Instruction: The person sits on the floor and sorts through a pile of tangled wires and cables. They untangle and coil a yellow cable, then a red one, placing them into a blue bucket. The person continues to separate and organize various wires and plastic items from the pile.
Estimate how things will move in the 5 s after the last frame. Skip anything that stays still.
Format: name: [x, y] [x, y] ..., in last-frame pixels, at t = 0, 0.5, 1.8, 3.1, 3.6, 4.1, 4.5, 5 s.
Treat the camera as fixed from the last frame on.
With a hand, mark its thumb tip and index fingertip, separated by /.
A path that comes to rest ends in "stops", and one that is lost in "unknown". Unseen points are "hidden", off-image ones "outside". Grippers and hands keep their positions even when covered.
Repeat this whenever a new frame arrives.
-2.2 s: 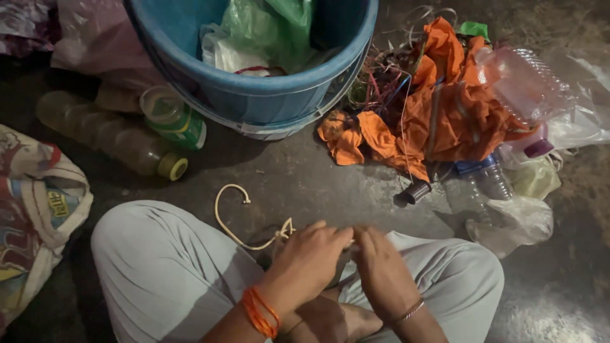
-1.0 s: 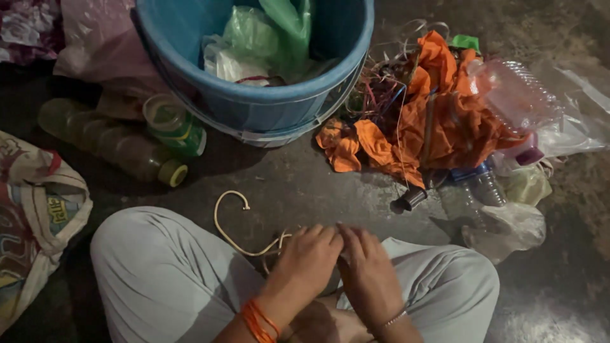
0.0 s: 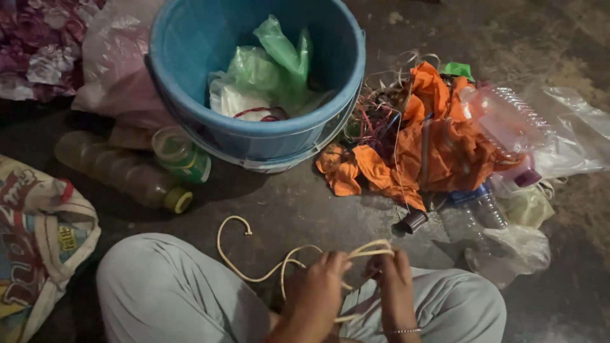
pale yellow cable: [353, 257] [335, 251] [343, 241] [356, 254] [356, 252] [366, 246] [350, 248] [292, 255]
left hand: [341, 269]/[341, 264] [336, 253]/[334, 238] [341, 251]/[335, 254] [352, 261]/[350, 258] [355, 265]/[346, 259] [350, 254]/[353, 273] [326, 242]/[332, 259] [350, 267]/[341, 273]
right hand: [386, 250]/[377, 252] [353, 258]/[351, 252] [377, 258]/[366, 264] [383, 261]/[380, 245] [379, 259]/[371, 251] [378, 256]/[379, 252] [360, 259]/[356, 263] [348, 277]/[344, 275]

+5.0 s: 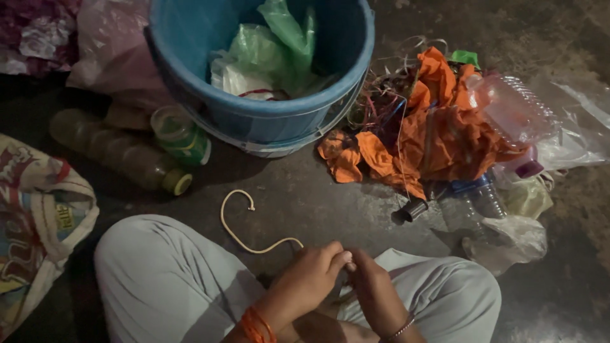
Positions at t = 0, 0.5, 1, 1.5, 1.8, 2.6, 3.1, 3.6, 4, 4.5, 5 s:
pale yellow cable: [291, 242] [365, 240] [351, 251] [347, 252] [379, 237] [362, 275] [389, 236] [364, 268] [366, 267] [373, 240] [359, 281]
left hand: [348, 256]/[340, 262] [348, 254]/[332, 225] [338, 253]/[336, 252] [348, 260]/[341, 249] [376, 272]/[369, 263] [373, 271]/[360, 238] [361, 246]/[346, 232] [341, 269]/[344, 259] [365, 258]/[350, 244] [346, 241]/[349, 251] [348, 262]/[353, 252]
right hand: [346, 265]/[342, 263] [396, 245]/[383, 250] [360, 259]/[381, 240] [370, 259]/[361, 241] [400, 233]/[392, 234] [388, 250]/[369, 251] [414, 239]/[402, 240] [362, 277]/[378, 230] [388, 250]/[375, 257] [400, 231]/[390, 253] [381, 255]/[375, 276]

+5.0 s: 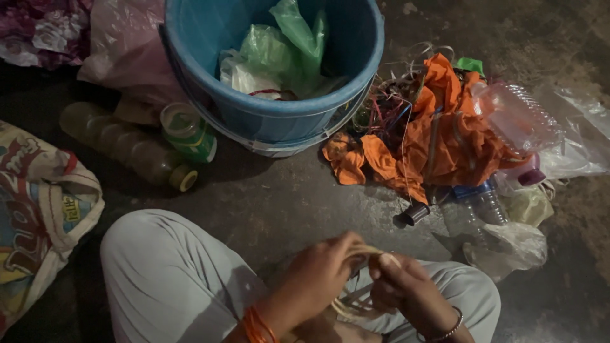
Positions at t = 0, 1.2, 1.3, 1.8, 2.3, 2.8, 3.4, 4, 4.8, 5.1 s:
pale yellow cable: [362, 281] [415, 225] [419, 219] [366, 272] [400, 262] [346, 303] [357, 263] [347, 262] [342, 297] [346, 300]
left hand: [352, 262]/[358, 252] [336, 236]/[329, 234] [354, 254]/[348, 248] [370, 276]/[374, 252] [323, 238]/[308, 222] [301, 198]/[320, 200] [405, 308]/[406, 292] [323, 257]/[335, 250] [358, 277]/[348, 259] [344, 286]/[343, 277]
right hand: [385, 257]/[378, 277] [479, 232]/[454, 244] [474, 231]/[450, 235] [382, 258]/[367, 241] [455, 248]/[443, 269] [350, 287]/[342, 291] [381, 268]/[367, 265] [392, 242]/[383, 257] [362, 262]/[353, 286] [351, 268]/[345, 275]

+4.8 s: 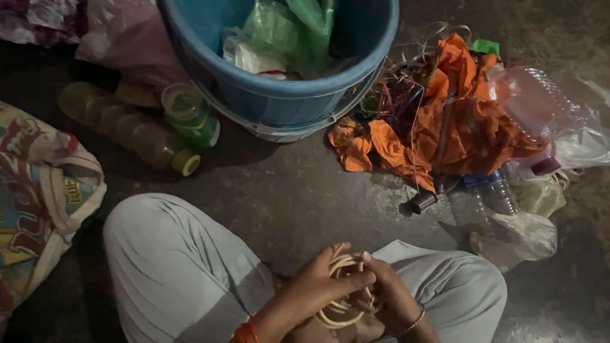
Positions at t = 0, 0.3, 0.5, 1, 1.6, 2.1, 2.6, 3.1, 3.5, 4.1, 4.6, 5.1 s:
pale yellow cable: [345, 289] [349, 291] [348, 268] [359, 234] [338, 135] [352, 50] [296, 73] [286, 61] stops
small dark spool with white wire: [422, 201] [422, 201] [422, 201] [422, 201] [422, 201] [422, 201] [422, 201] [422, 201] [425, 208] [318, 277] [365, 256] [345, 250]
tangle of multicolored wires: [397, 91] [397, 91] [397, 91] [397, 91] [397, 91] [397, 91] [397, 91] [397, 91] [397, 91] [397, 91] [398, 95] [384, 134]
left hand: [363, 271]/[353, 251] [348, 279]/[347, 269] [339, 247]/[333, 234] [353, 230]/[336, 208] [318, 128]/[313, 114] [352, 44]/[339, 36] [308, 28]/outside [356, 184]/[378, 168] [312, 241]/[323, 228] [308, 250]/[327, 242] [299, 200]/[295, 202] [308, 249]/[301, 251]
right hand: [367, 255]/[357, 278] [355, 260]/[349, 266] [361, 260]/[366, 243] [395, 224]/[375, 223] [418, 208]/[397, 186] [380, 220]/[375, 207] [388, 212]/[384, 202] [399, 218]/[407, 206] [406, 217]/[435, 195] [321, 292]/[314, 269] [367, 267]/[363, 241] [350, 251]/[344, 239]

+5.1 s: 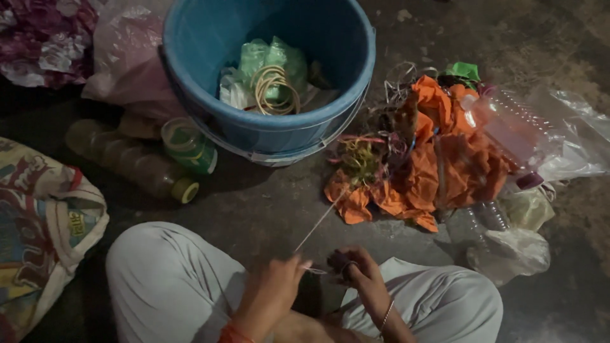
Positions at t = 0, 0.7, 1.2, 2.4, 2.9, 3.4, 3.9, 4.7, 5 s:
small dark spool with white wire: [341, 264] [309, 229] [309, 229] hidden hidden hidden hidden hidden hidden
orange cloth: [440, 162] [438, 160] [436, 174] [446, 172] [447, 178] [448, 172] [456, 173] [468, 186] [465, 194]
tangle of multicolored wires: [367, 154] [377, 142] [377, 142] [399, 152] [351, 180] [334, 182] [409, 139] [371, 159] [346, 171]
left hand: [306, 265]/[299, 268] [296, 253]/[295, 244] [300, 253]/[298, 244] [374, 175]/[381, 173] [289, 218]/[299, 214] [268, 231]/[292, 201] [356, 176]/[342, 183] [363, 179]/[372, 175] [313, 198]/[324, 190]
right hand: [349, 265]/[342, 253] [365, 201]/[364, 184] [399, 255]/[397, 255] [434, 213]/[439, 198] [444, 216]/[460, 210] [432, 199]/[466, 186] [434, 164]/[447, 168] [473, 188]/[480, 177] [480, 194]/[497, 187]

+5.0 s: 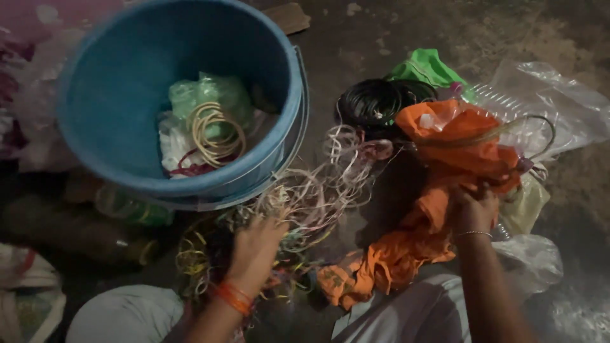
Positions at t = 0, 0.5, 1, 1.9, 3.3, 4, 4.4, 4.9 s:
orange cloth: [443, 186] [439, 201] [443, 220] [414, 198] [443, 228] [445, 225] [447, 230] [431, 238]
tangle of multicolored wires: [276, 224] [263, 225] [266, 229] [271, 215] [259, 256] [275, 253] [276, 251] [276, 243]
coiled black cable: [383, 105] [383, 105] [383, 105] [362, 102] [352, 134] stops
left hand: [274, 235]/[285, 222] [279, 250]/[289, 232] [278, 257]/[294, 237] [294, 242]/[297, 208] [247, 313]/[212, 267] [276, 298]/[262, 265] [265, 339]/[272, 322] [231, 304]/[248, 283]
right hand: [457, 186]/[474, 175] [430, 211]/[447, 206] [439, 247]/[452, 234] [377, 141]/[377, 104] [366, 264]/[373, 239] [379, 277]/[372, 265] [357, 308]/[342, 286] [346, 251]/[355, 220]

